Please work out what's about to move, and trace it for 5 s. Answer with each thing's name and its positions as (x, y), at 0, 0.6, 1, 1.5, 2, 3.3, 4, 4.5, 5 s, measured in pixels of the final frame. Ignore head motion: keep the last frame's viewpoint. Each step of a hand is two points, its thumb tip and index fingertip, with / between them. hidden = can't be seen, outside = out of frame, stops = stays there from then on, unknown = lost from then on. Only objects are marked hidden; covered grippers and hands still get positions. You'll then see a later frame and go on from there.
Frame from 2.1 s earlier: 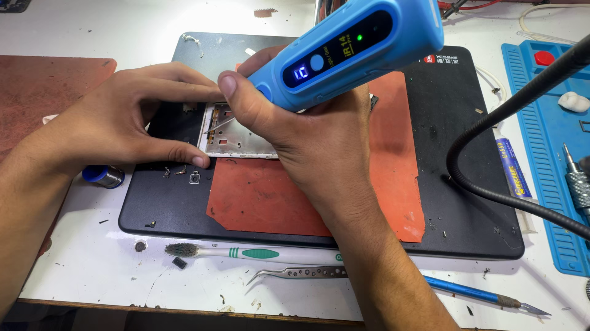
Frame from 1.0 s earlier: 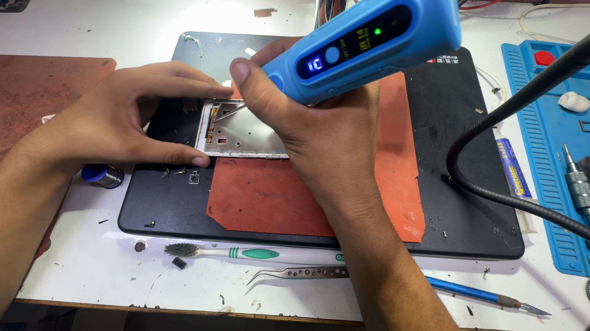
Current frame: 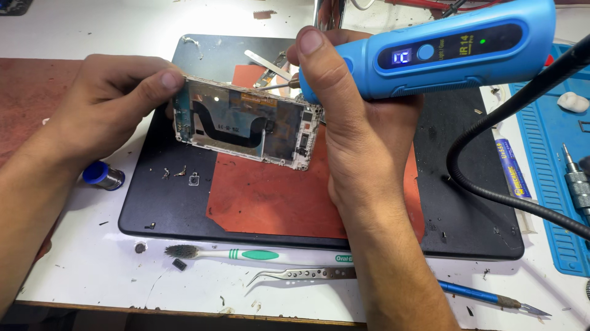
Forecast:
blue rotary glue remover tool: (424, 55) (399, 57) (389, 61) (397, 62) (391, 64) (312, 194) (327, 214) (322, 223) (318, 223)
disassembled phone frame: (246, 123) (246, 129) (248, 134) (251, 137) (252, 137) (263, 116) stops
left hand: (176, 80)/(189, 94) (184, 144)/(209, 72) (191, 160)/(219, 69) (194, 165)/(222, 74) (199, 165)/(225, 77) (218, 190)/(231, 94) (221, 180)/(238, 105) stops
right hand: (304, 45)/(303, 62) (272, 69)/(288, 70) (257, 67)/(287, 69) (271, 67)/(292, 75) (266, 67)/(285, 75) (221, 176)/(256, 128) (229, 180)/(271, 138) (227, 172)/(273, 134) (216, 177)/(266, 134)

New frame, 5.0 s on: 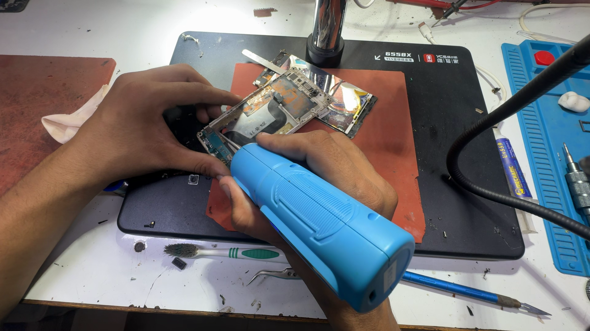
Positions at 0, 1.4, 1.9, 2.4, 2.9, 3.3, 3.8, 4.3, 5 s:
blue rotary glue remover tool: (318, 221) (318, 226) (327, 217) (323, 221) (317, 221) (324, 219) (322, 221) (315, 234) (329, 252)
left hand: (224, 176)/(238, 104) (225, 177)/(238, 105) (227, 180)/(237, 106) (228, 179)/(238, 105) (227, 176)/(239, 104) (229, 180)/(239, 106) (227, 179)/(239, 104) (226, 175)/(240, 105) (220, 179)/(230, 73)
right hand: (217, 175)/(266, 133) (225, 179)/(275, 140) (240, 172)/(282, 146) (232, 176)/(278, 142) (218, 171)/(265, 134) (226, 175)/(271, 141) (227, 175)/(276, 142) (217, 172)/(266, 133) (236, 206)/(274, 148)

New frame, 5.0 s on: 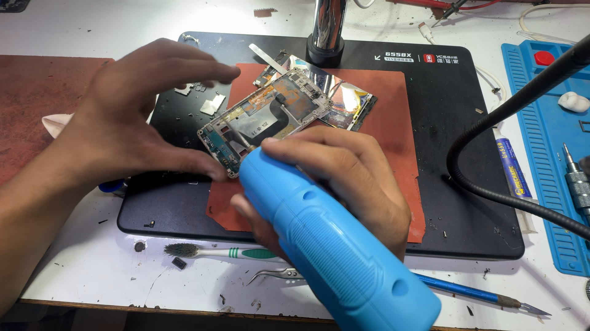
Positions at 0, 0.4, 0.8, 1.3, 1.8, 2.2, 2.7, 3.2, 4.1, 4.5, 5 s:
blue rotary glue remover tool: (330, 248) (314, 252) (310, 261) (271, 217) (303, 227) (328, 232) (355, 264) (361, 283) (339, 281) (336, 278) (327, 271)
disassembled phone frame: (264, 120) (264, 120) (264, 120) (264, 120) (264, 120) (267, 120) (262, 134) (294, 142) (317, 162) (310, 155) (297, 149)
left hand: (221, 177)/(231, 71) (217, 172)/(232, 147) (208, 179)/(228, 146) (221, 184)/(226, 125) (241, 195)/(179, 121) (253, 186)/(189, 132) (228, 184)/(226, 152) (240, 195)/(253, 157) (248, 190)/(280, 169) (246, 189)/(271, 164) (236, 182)/(262, 150)
right hand: (237, 203)/(276, 145) (283, 226)/(284, 144) (345, 239)/(302, 185) (238, 221)/(265, 180) (277, 235)/(306, 190) (299, 237)/(312, 201) (326, 267)/(343, 215) (333, 287)/(348, 235) (318, 287)/(338, 234) (316, 283)/(337, 232) (306, 277)/(330, 223)

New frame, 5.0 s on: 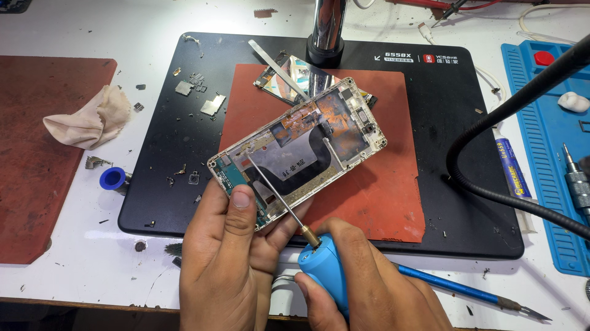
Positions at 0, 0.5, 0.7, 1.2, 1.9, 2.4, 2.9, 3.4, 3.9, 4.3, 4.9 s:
blue rotary glue remover tool: (327, 274) (320, 261) stops
disassembled phone frame: (298, 154) (290, 139) (290, 140) (292, 141) (289, 140) stops
left hand: (237, 186)/(262, 153) (232, 175)/(258, 147) (233, 177)/(258, 150) (235, 179)/(261, 153) (232, 180)/(258, 151) stops
right hand: (307, 279)/(330, 225) (300, 268)/(317, 219) (299, 269)/(314, 222) (296, 273)/(317, 218) (294, 280)/(318, 216) (293, 277)/(314, 218) (292, 279)/(311, 220) (291, 277)/(309, 221) (291, 278)/(311, 221) (290, 272)/(309, 219) (292, 271)/(309, 222)

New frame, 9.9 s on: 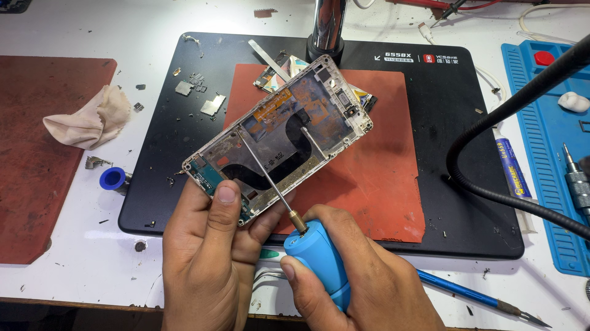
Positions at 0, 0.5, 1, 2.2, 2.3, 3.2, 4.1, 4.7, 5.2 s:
blue rotary glue remover tool: (318, 261) (317, 261) (317, 261) (315, 263) (315, 263) (312, 265) (309, 264) stops
left hand: (223, 183)/(245, 155) (220, 184)/(243, 157) (220, 184)/(246, 160) (220, 188)/(246, 160) (222, 187)/(249, 163) (218, 187)/(248, 163) (223, 190)/(249, 169) stops
right hand: (291, 270)/(306, 224) (290, 271)/(308, 222) (289, 271)/(306, 223) (286, 272)/(303, 222) (286, 274)/(303, 221) (283, 276)/(304, 216) (282, 279)/(297, 218) stops

